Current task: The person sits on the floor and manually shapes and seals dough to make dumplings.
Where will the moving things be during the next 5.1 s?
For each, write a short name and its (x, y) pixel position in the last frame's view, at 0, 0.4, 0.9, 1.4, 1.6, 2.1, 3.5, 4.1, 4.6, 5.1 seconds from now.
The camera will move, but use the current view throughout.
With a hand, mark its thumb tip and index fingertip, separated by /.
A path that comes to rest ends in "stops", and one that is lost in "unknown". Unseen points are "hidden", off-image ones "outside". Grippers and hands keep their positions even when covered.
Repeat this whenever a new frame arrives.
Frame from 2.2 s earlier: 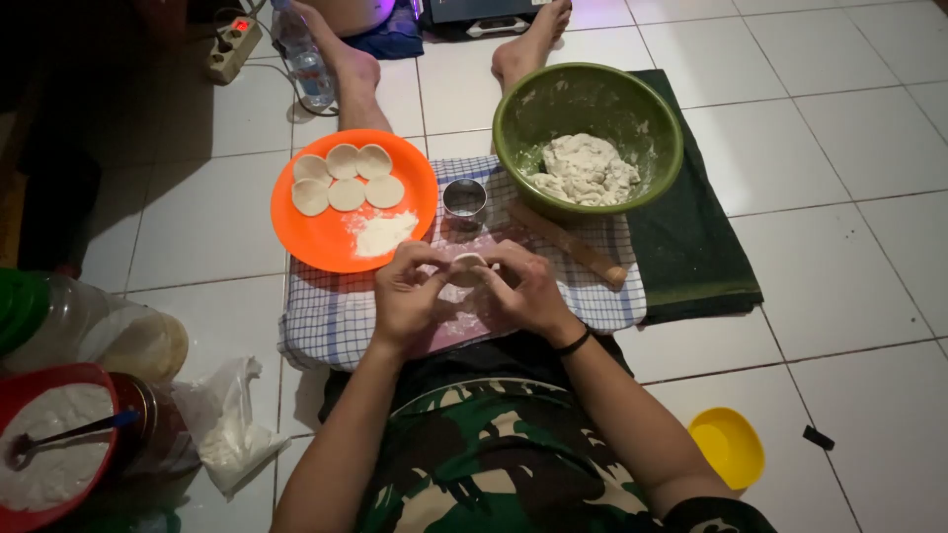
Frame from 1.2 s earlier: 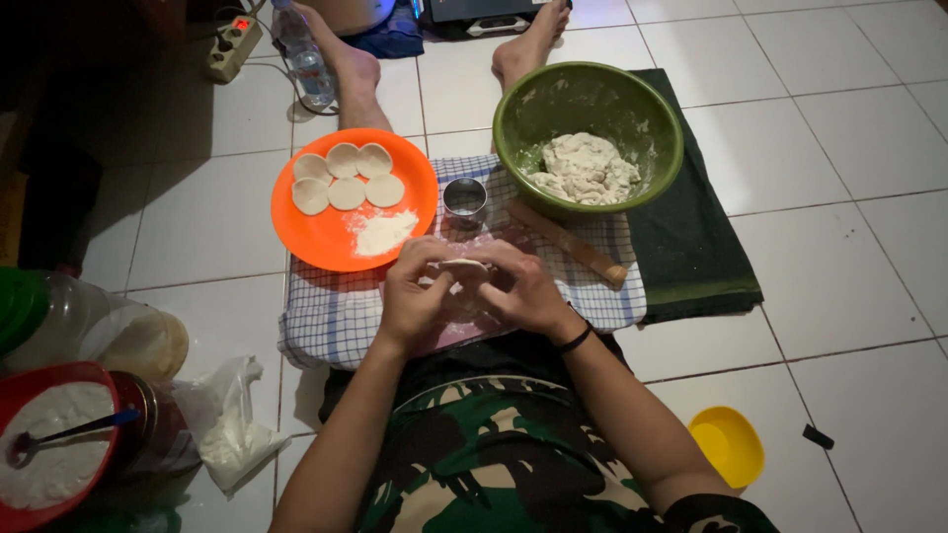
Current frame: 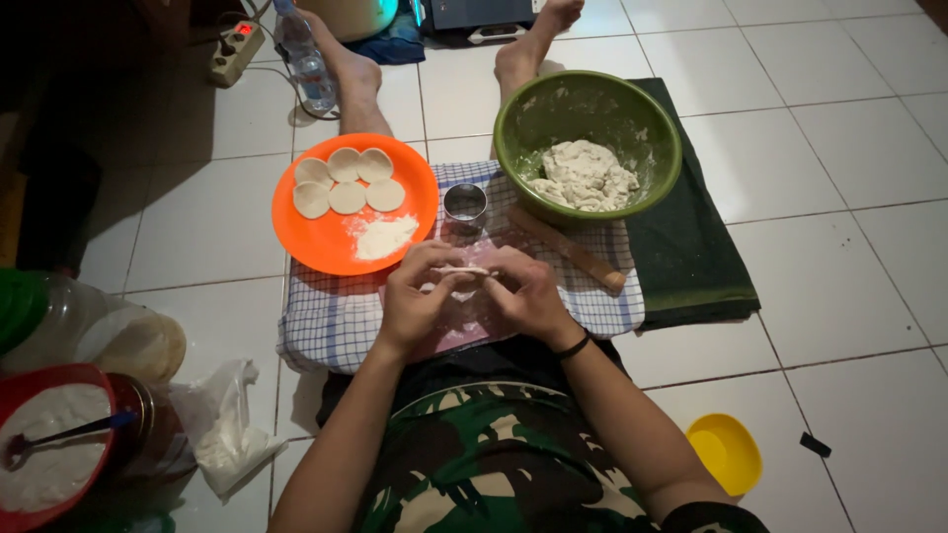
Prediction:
left hand: (471, 274)/(462, 258) (461, 266)/(455, 264) (483, 288)/(475, 264) (458, 260)/(451, 239) (472, 273)/(463, 263) (467, 267)/(462, 258) (459, 261)/(453, 253) (462, 267)/(456, 265) (469, 274)/(463, 265) (462, 270)/(456, 258)
right hand: (480, 280)/(476, 276) (460, 299)/(462, 282) (470, 281)/(471, 280) (475, 276)/(474, 272) (474, 278)/(476, 278) (479, 280)/(474, 272) (477, 278)/(477, 273) (473, 285)/(467, 270) (480, 281)/(472, 272) (479, 274)/(473, 271)

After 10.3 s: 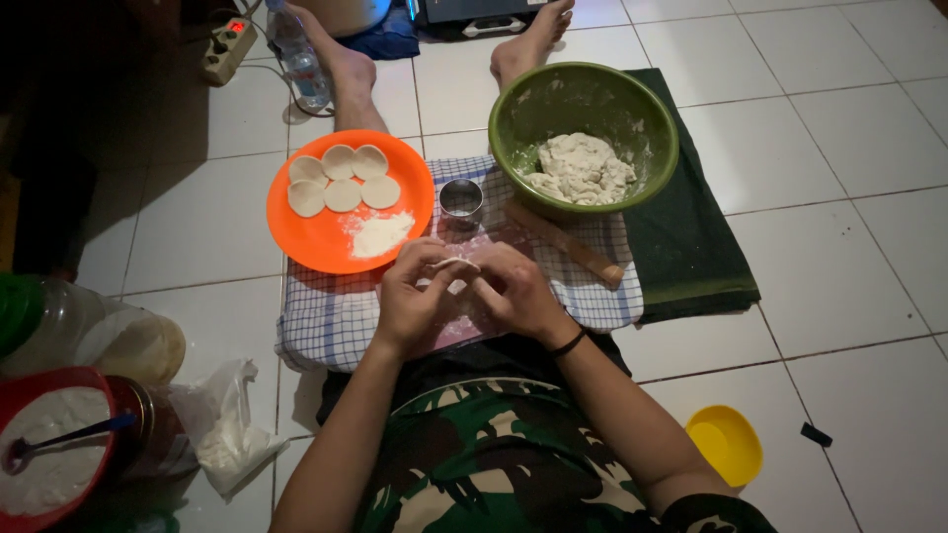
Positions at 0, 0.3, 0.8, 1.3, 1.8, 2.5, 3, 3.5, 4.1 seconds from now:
left hand: (467, 270)/(459, 263) (478, 277)/(467, 263) (471, 269)/(464, 266) (465, 265)/(463, 262) (467, 265)/(460, 241) (470, 272)/(465, 263) stops

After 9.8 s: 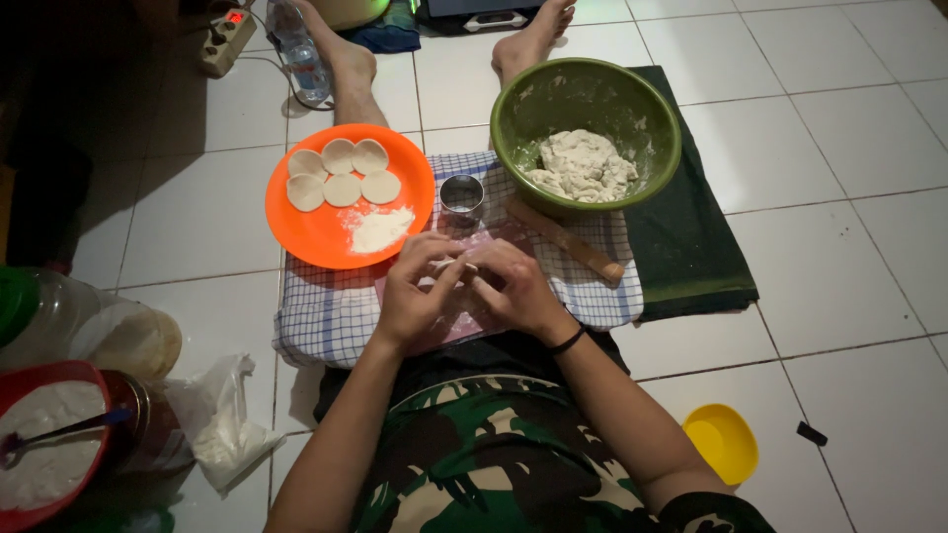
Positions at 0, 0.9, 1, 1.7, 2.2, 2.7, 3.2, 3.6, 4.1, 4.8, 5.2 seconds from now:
left hand: (469, 266)/(466, 252) (473, 271)/(463, 266) (470, 270)/(460, 268) (464, 264)/(457, 261) (471, 270)/(466, 265) (471, 266)/(464, 247) (467, 268)/(464, 264) (465, 264)/(459, 260) (450, 253)/(445, 255) (461, 261)/(453, 239) (448, 255)/(450, 260)

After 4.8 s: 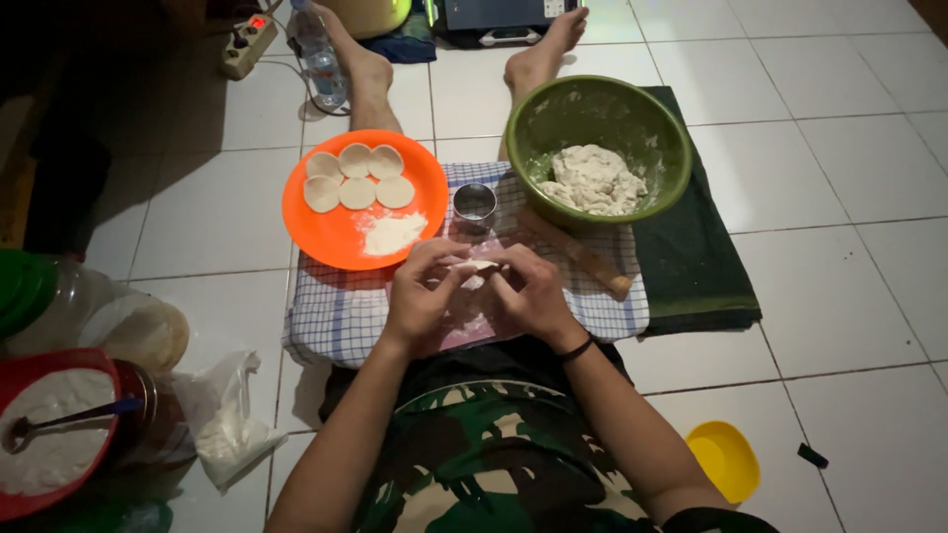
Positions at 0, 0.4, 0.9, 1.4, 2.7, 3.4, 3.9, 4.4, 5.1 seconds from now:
left hand: (474, 266)/(467, 245) (461, 260)/(464, 265) (474, 269)/(468, 245) (468, 260)/(456, 251) (470, 275)/(470, 267) (478, 286)/(477, 276) (472, 266)/(463, 250) (479, 277)/(474, 267) (469, 269)/(461, 259)
right hand: (493, 275)/(483, 265) (472, 289)/(472, 273) (479, 283)/(479, 277) (483, 278)/(484, 274) (485, 287)/(481, 277) (481, 285)/(476, 284) (486, 281)/(481, 273) (484, 283)/(474, 270) (489, 277)/(485, 275)

